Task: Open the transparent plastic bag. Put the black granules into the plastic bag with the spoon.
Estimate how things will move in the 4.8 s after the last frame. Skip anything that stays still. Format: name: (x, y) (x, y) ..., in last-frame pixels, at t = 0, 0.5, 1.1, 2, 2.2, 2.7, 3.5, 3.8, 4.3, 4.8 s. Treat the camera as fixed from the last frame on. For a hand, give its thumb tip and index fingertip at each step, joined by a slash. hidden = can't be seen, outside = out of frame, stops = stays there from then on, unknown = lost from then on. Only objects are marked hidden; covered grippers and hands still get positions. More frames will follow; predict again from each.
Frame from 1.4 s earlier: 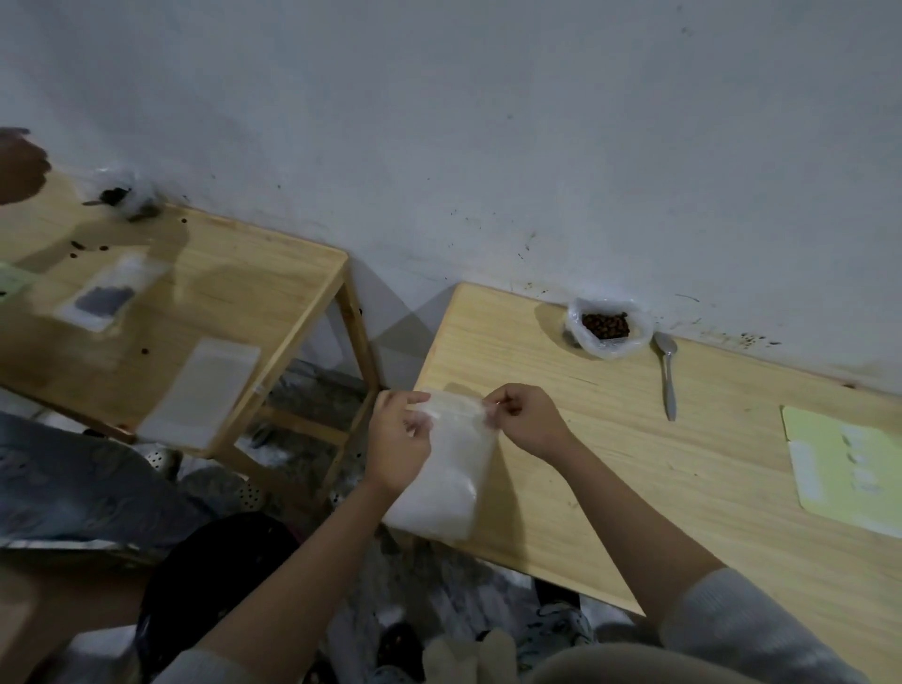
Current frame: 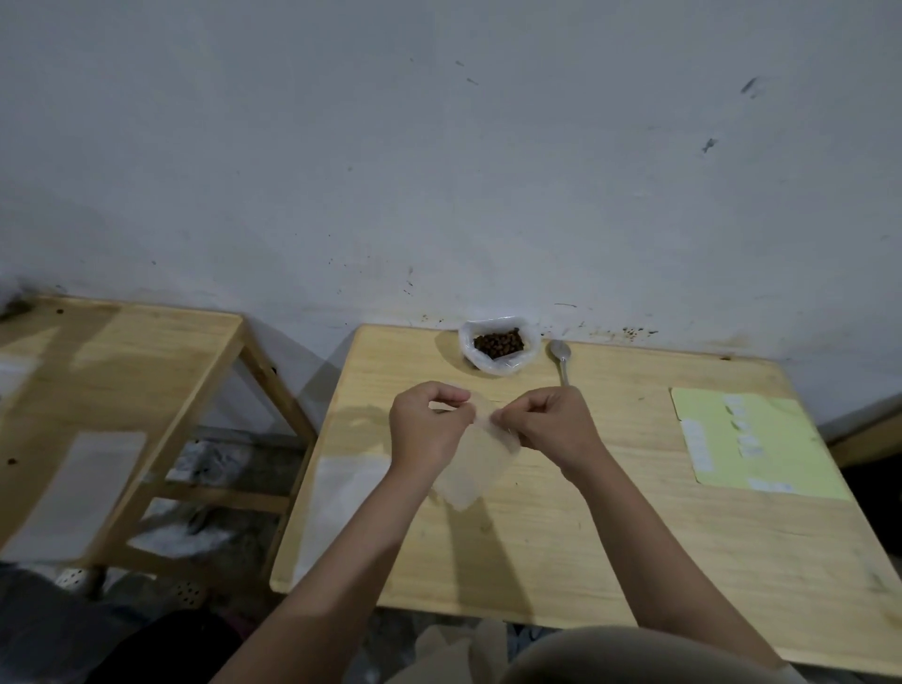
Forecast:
transparent zip plastic bag: (469, 454) (469, 462) (500, 450) (501, 426) (499, 426) (508, 415) (500, 418) (486, 415) (481, 408) (474, 406)
metal spoon: (562, 364) (562, 364) (562, 364) (562, 364) (562, 364) (562, 364) (568, 366) (585, 356) (561, 317) (543, 343)
left hand: (471, 408)/(471, 400) (477, 417)/(480, 410) (487, 446)/(493, 443) (519, 483)/(462, 379) (505, 476)/(459, 379) (554, 451)/(493, 367) (537, 449)/(475, 387) (522, 446)/(462, 383) (518, 428)/(459, 372) (510, 430)/(456, 372)
right hand: (496, 417)/(501, 423) (498, 428)/(503, 426) (530, 413)/(510, 417) (538, 414)/(537, 398) (536, 417)/(536, 403) (516, 417)/(526, 401) (569, 400)/(578, 406) (605, 375)/(600, 378) (590, 308)/(582, 309) (577, 338)/(566, 344)

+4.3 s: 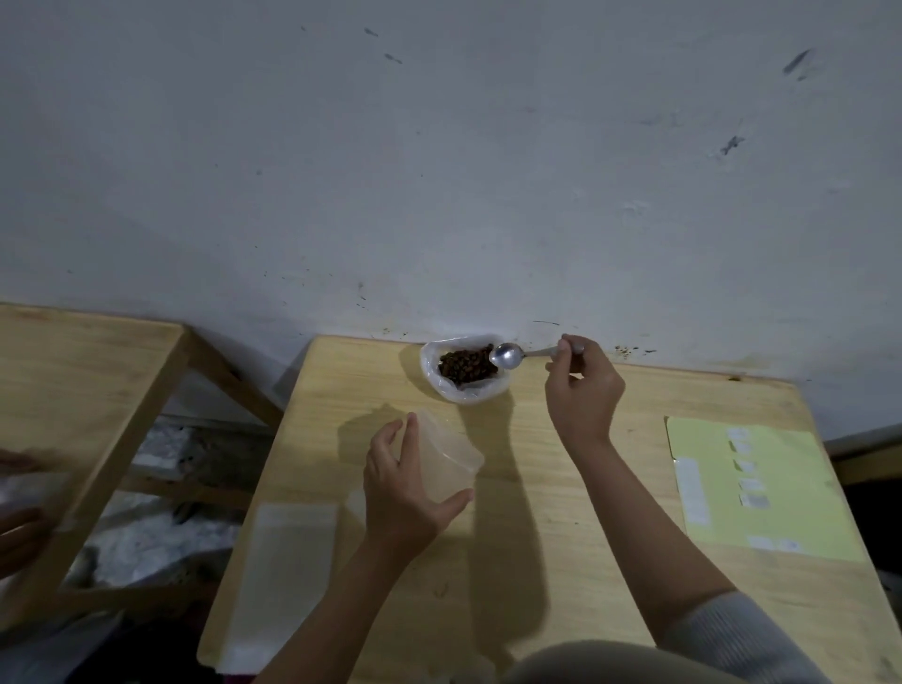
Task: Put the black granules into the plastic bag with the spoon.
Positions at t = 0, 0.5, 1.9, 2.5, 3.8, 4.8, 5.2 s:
transparent zip plastic bag: (430, 470) (424, 465) (435, 446) (432, 447) (431, 439) stops
metal spoon: (533, 353) (517, 371) (506, 369) (516, 375) (501, 371) (514, 375) (502, 373)
left hand: (475, 492)/(411, 417) (467, 491)/(408, 415) (476, 459)/(421, 393) (473, 464)/(417, 398) (473, 449)/(418, 387) stops
right hand: (568, 345)/(559, 343) (556, 367)/(544, 373) (536, 363)/(524, 368) (553, 374)/(546, 377) (530, 368)/(518, 372) (567, 368)/(553, 373) (532, 371)/(527, 370)

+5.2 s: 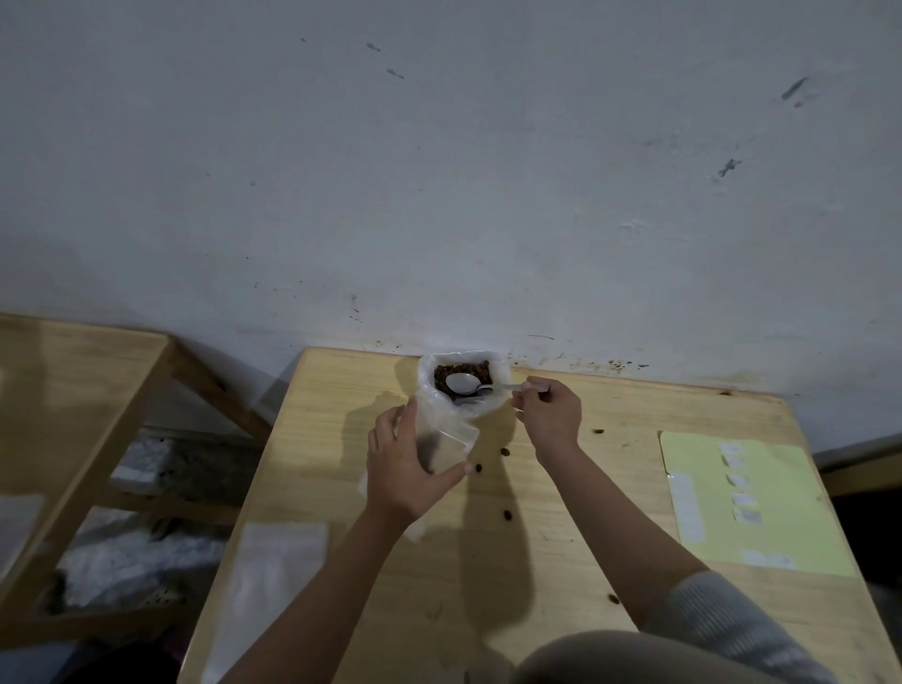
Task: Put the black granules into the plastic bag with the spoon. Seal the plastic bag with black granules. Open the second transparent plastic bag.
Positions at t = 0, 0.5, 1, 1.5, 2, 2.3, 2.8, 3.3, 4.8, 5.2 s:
transparent zip plastic bag: (428, 457) (460, 451) (485, 493) (518, 543) (572, 585) (601, 591) (643, 623) (653, 632) (612, 600) (612, 600)
transparent zip plastic bag: (268, 592) (268, 592) (268, 592) (268, 592) (268, 592) (268, 592) (268, 592) (268, 592) (276, 615) (272, 612)
metal spoon: (496, 386) (487, 404) (479, 400) stops
left hand: (472, 465)/(413, 395) (497, 466)/(439, 390) (507, 487)/(451, 410) (484, 457)/(484, 475) (557, 494)/(556, 498) (586, 502)/(585, 505) (599, 512)/(589, 517) (607, 544)/(591, 537) (273, 579)/(248, 547) (283, 582)/(262, 542)
right hand: (527, 385)/(522, 385) (522, 408)/(515, 416) (517, 442)/(517, 449) (552, 460)/(554, 480) (588, 499)/(598, 510) (605, 506)/(626, 513) (675, 528)/(674, 541) (665, 549)/(676, 552) (324, 563)/(328, 571) (320, 544)/(314, 542)

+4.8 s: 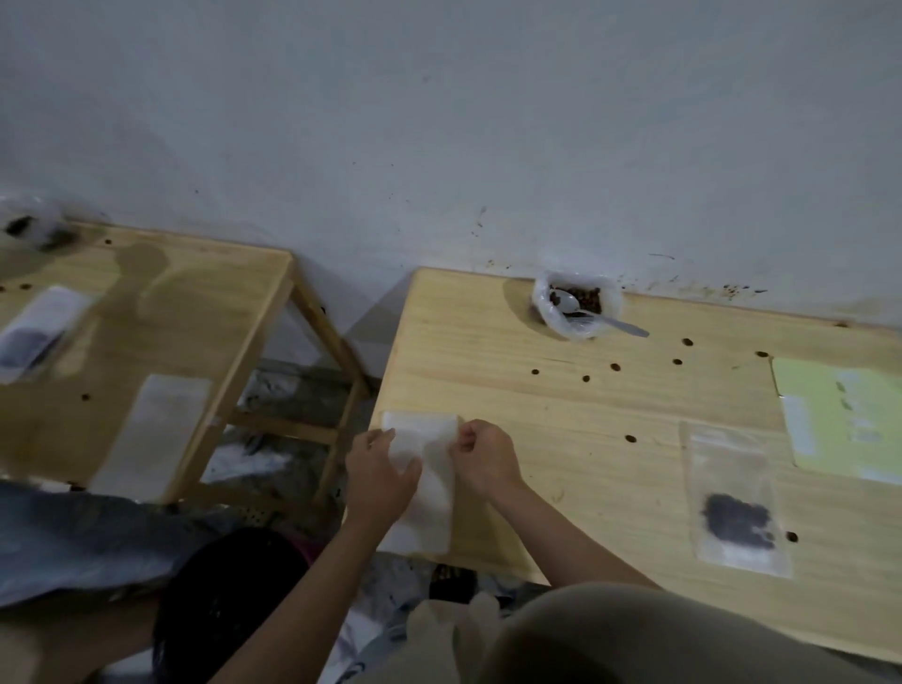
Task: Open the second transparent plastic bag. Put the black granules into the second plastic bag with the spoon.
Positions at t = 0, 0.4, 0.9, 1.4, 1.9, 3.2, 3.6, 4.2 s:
transparent zip plastic bag: (423, 482) (419, 479) (466, 440) (590, 381) (610, 386) (620, 375) (614, 371) (615, 362)
left hand: (415, 455)/(388, 430) (425, 458)/(401, 426) (445, 407)/(456, 382) (570, 352)/(556, 350) (591, 339)/(577, 334) (632, 361)/(595, 337) (623, 432)/(555, 325) (644, 408)/(569, 322)
right hand: (458, 447)/(461, 454) (454, 430)/(450, 428) (502, 399)/(500, 395) (569, 371)/(585, 380) (598, 359)/(613, 364) (626, 368)/(611, 363) (620, 364)/(624, 350) (608, 368)/(618, 354)

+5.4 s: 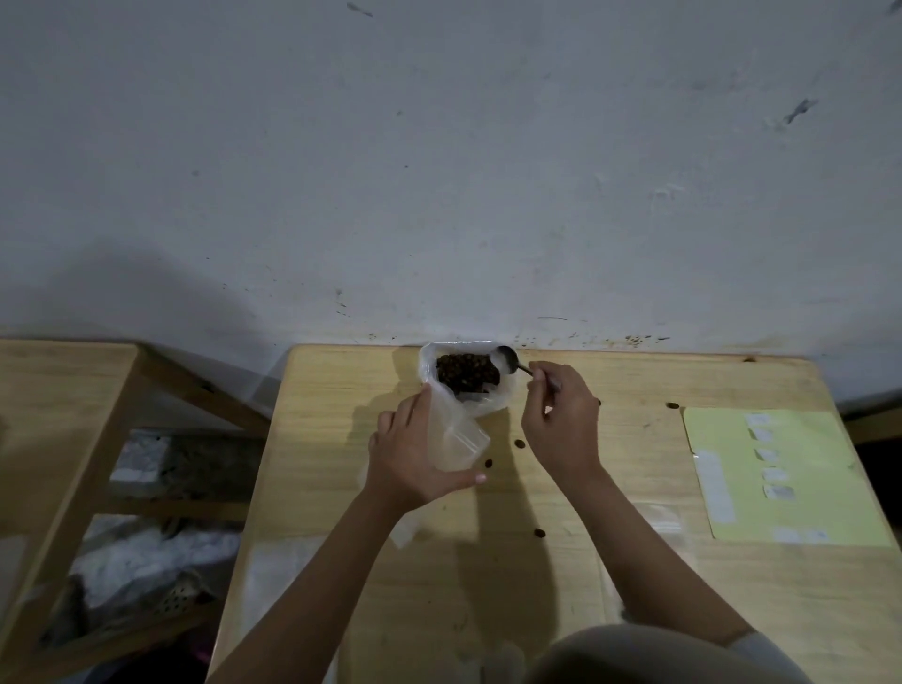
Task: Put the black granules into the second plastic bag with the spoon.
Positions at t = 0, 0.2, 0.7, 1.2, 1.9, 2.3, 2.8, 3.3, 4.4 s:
metal spoon: (527, 369) (512, 377) (522, 385) (527, 408) (502, 386) (522, 384) (526, 383) (500, 377) (530, 379)
left hand: (486, 474)/(426, 383) (487, 474)/(429, 381) (486, 474)/(424, 384) (491, 471)/(428, 386) (490, 464)/(427, 383) (485, 469)/(423, 387) (489, 466)/(421, 384) stops
right hand: (539, 374)/(529, 365) (530, 379)/(518, 374) (557, 389)/(537, 388) (563, 397)/(539, 401) (527, 384)/(510, 382) (554, 381)/(534, 382) (567, 378)/(545, 380) (522, 373)/(506, 373) (568, 374)/(549, 375)

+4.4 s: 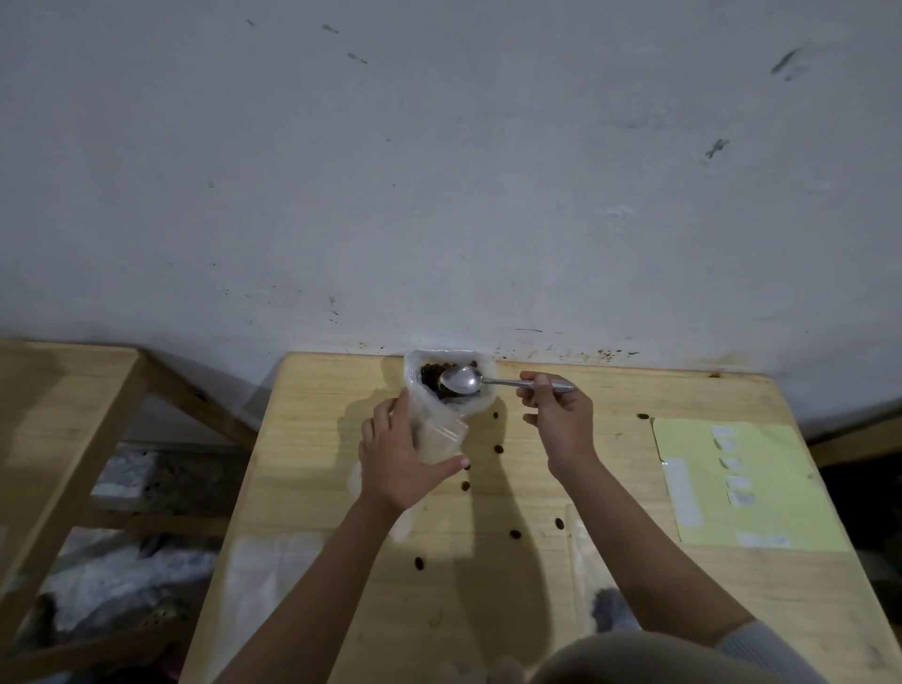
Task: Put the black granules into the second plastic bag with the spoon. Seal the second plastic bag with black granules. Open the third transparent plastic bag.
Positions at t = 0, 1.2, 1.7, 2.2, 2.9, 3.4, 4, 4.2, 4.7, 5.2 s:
transparent zip plastic bag: (426, 451) (488, 538) (544, 585) (573, 594) (628, 618) (622, 597) stops
transparent zip plastic bag: (262, 595) (262, 595) (262, 595) (262, 595) (262, 595) (262, 595) (262, 595) (262, 595) (291, 611) (311, 545)
left hand: (469, 458)/(404, 384) (457, 479)/(442, 471) (512, 505)/(509, 529) (573, 538)/(564, 536) (615, 547)/(597, 568) (597, 526)/(572, 502) (320, 569)/(298, 554) (266, 605)/(233, 587) (264, 609)/(228, 569) (234, 567)/(234, 525)
right hand: (540, 378)/(522, 378) (528, 474)/(525, 491) (588, 515)/(583, 533) (602, 543)/(602, 558) (668, 559)/(675, 584) (654, 534)/(670, 524) (433, 560)/(433, 536) (340, 584)/(350, 557) (295, 583)/(307, 575) (319, 553)/(324, 531)

